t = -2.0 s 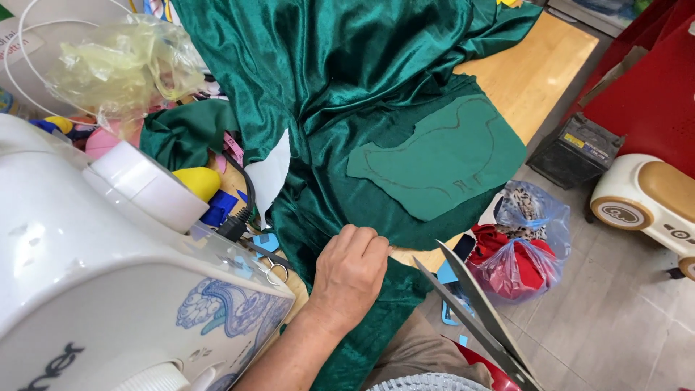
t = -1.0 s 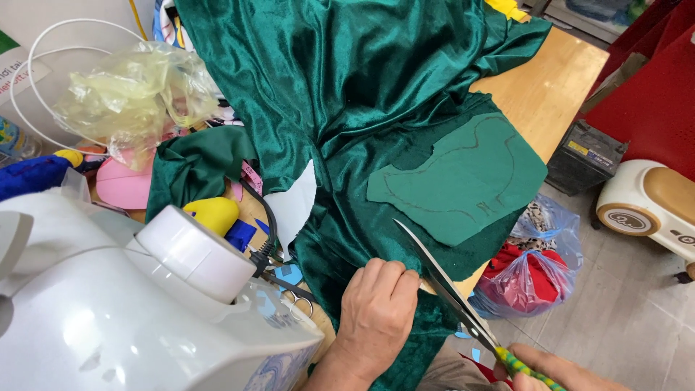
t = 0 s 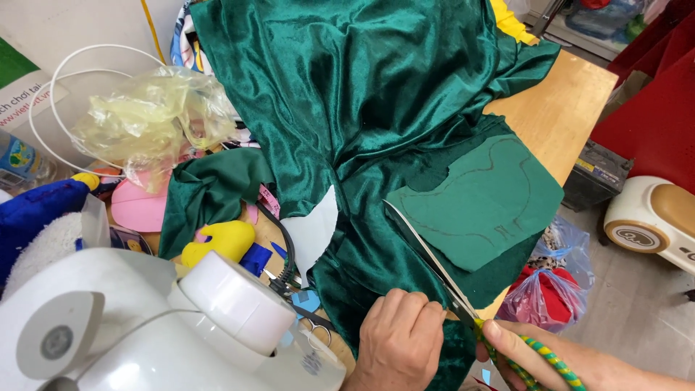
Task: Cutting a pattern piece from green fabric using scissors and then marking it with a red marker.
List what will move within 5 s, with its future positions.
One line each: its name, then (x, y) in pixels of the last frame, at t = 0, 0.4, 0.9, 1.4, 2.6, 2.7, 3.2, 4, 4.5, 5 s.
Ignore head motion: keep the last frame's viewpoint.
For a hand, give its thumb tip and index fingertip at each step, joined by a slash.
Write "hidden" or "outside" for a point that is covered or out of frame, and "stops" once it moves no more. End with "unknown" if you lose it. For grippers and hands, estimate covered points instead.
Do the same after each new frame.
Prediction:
scissors with green and yellow handles: (465, 312) (459, 297) (488, 323) (660, 191) (575, 117) (575, 116) (571, 117) (563, 117) (555, 126) (541, 126)
large green velvet cloth: (364, 125) (366, 121) (364, 118) (372, 110) stops
left hand: (440, 308)/(437, 314) (444, 302)/(437, 311) (432, 297)/(417, 314) (586, 264)/(561, 245) (577, 207)/(569, 164) (580, 205)/(571, 163) (586, 198)/(573, 163) (589, 202)/(578, 165) (587, 203)/(578, 167) (590, 207)/(582, 168)
right hand: (485, 327)/(476, 367) (473, 296)/(465, 352) (515, 342)/(489, 346) outside/(680, 184) (629, 109)/(591, 119) (628, 111)/(591, 116) (624, 112)/(586, 116) (620, 112)/(578, 123) (609, 123)/(570, 131) (592, 121)/(552, 130)

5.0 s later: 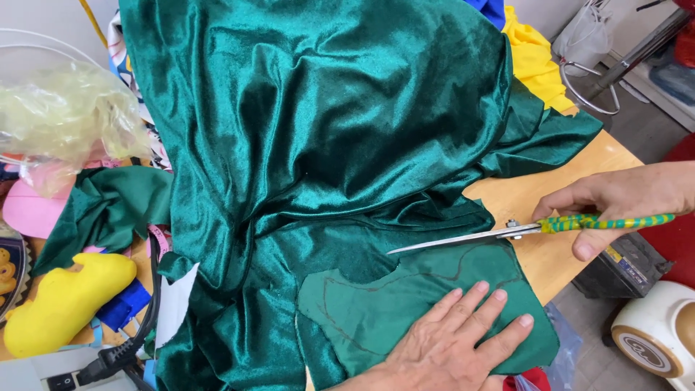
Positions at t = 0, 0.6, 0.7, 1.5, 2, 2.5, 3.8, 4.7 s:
scissors with green and yellow handles: (514, 230) (476, 240) (476, 240) (435, 256) (421, 259) (438, 253) (596, 330) outside
green fabric piece with drawn outline: (424, 306) (424, 306) (424, 306) (424, 306) (424, 306) (424, 306) (393, 312) (389, 319)
left hand: (514, 384)/(526, 322) (502, 387)/(525, 328) (500, 390)/(523, 333) outside/(528, 347) outside/(527, 345) outside/(525, 346) (295, 322)/(301, 277) (307, 309)/(294, 290)
right hand: (572, 254)/(530, 237) (523, 267)/(505, 255) (525, 268)/(497, 252) (480, 288)/(473, 264) (465, 294)/(461, 262) (480, 296)/(499, 266) (589, 370)/(590, 372) outside

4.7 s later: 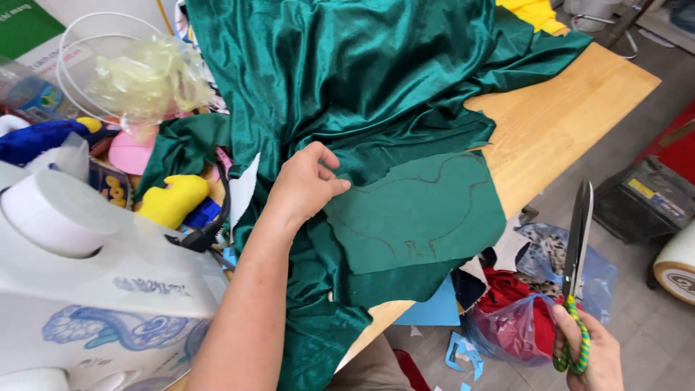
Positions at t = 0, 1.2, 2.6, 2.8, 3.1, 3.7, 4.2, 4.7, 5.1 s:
scissors with green and yellow handles: (571, 285) (577, 292) (547, 329) (551, 387) outside (523, 366) (531, 364) (501, 325) (493, 315)
green fabric piece with drawn outline: (415, 214) (404, 205) (373, 229) (370, 220) (371, 215) (373, 225) (377, 227) (378, 231) (383, 234)
left hand: (346, 184)/(334, 172) (403, 198)/(414, 178) (424, 226)/(408, 186) (424, 253)/(415, 262) (422, 250)/(420, 248) (418, 263)/(418, 271) (422, 273)/(424, 274) (422, 278)/(426, 280) (427, 290)/(429, 288)
right hand: (554, 304)/(554, 314) (556, 318)/(558, 316) (544, 379)/(533, 356) outside/(588, 390) outside outside outside (533, 363)/(507, 373) (521, 355)/(502, 341)

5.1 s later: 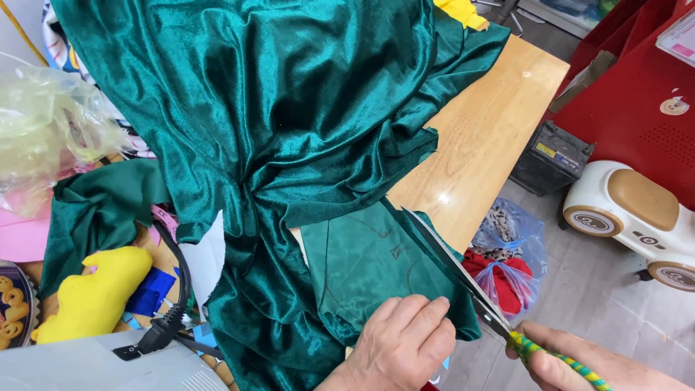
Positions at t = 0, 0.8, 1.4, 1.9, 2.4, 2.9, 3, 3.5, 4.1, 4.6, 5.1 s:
scissors with green and yellow handles: (492, 317) (485, 310) (483, 310) (493, 334) (505, 347) (474, 321) (468, 321) (517, 285) (470, 219) (289, 168) (280, 149)
green fabric piece with drawn outline: (375, 266) (392, 275) (382, 270) (389, 280) (393, 284) (391, 281) (390, 281) (381, 282) (387, 294) (403, 349) outside
left hand: (450, 329)/(450, 325) (471, 367)/(469, 355) (454, 343)/(421, 274) (424, 353)/(400, 292) (415, 341)/(402, 299) (408, 334)/(396, 296) (407, 331)/(395, 296) (405, 322)/(377, 284) (348, 271)/(330, 268) (350, 310)/(358, 321) (344, 381)/(350, 357)
right hand: (532, 354)/(503, 338) (500, 340)/(491, 325) (497, 342)/(486, 342) (516, 354)/(503, 377) (527, 370)/(524, 385) (498, 342)/(483, 350) (488, 341)/(476, 359) (517, 320)/(503, 323) (492, 272)/(493, 233) (313, 207)/(328, 179) (319, 182)/(296, 135)

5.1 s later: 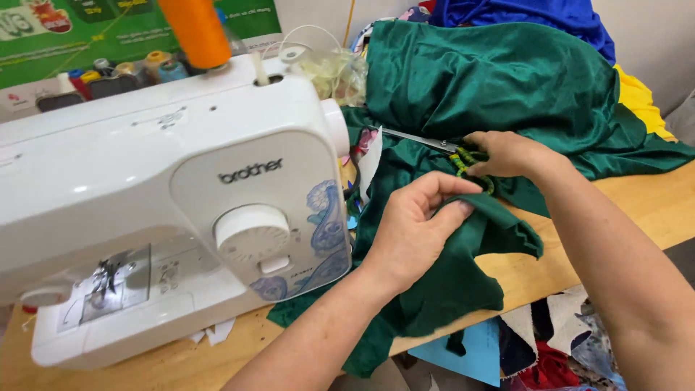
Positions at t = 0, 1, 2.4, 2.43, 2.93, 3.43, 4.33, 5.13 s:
green fabric piece with drawn outline: (456, 261) outside outside outside outside (453, 282) (459, 283) (448, 277)
left hand: (468, 205)/(478, 194) outside outside outside (336, 355)/(335, 370) (496, 216)/(480, 214) (486, 228)/(483, 224) (471, 227)/(468, 225)
right hand: (467, 168)/(465, 137) (284, 374)/(268, 363) outside outside outside/(386, 381) (506, 280)/(502, 258) (512, 364)/outside (490, 285)/(500, 264)

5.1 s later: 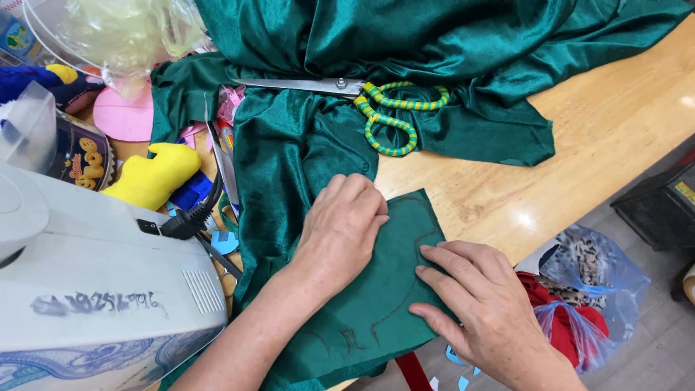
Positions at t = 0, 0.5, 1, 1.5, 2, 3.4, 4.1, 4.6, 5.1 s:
large green velvet cloth: (380, 60) (380, 60) (326, 59) (143, 89) stops
red marker: hidden hidden hidden hidden hidden (279, 159) (297, 167) (434, 314) (585, 331)
left hand: (382, 214)/(376, 215) (395, 257)/(379, 239) (360, 337)/(335, 266) (352, 352)/(349, 273) (354, 352)/(346, 278) outside outside (367, 371)/(318, 322) (532, 370)/(468, 364)
right hand: (408, 309)/(419, 272) (411, 302)/(422, 269) (299, 208)/(304, 194) (275, 188)/(276, 185) (231, 196)/(243, 173) (297, 185)/(279, 167) (284, 182)/(275, 163) (480, 301)/(459, 276) (578, 341)/(548, 329)

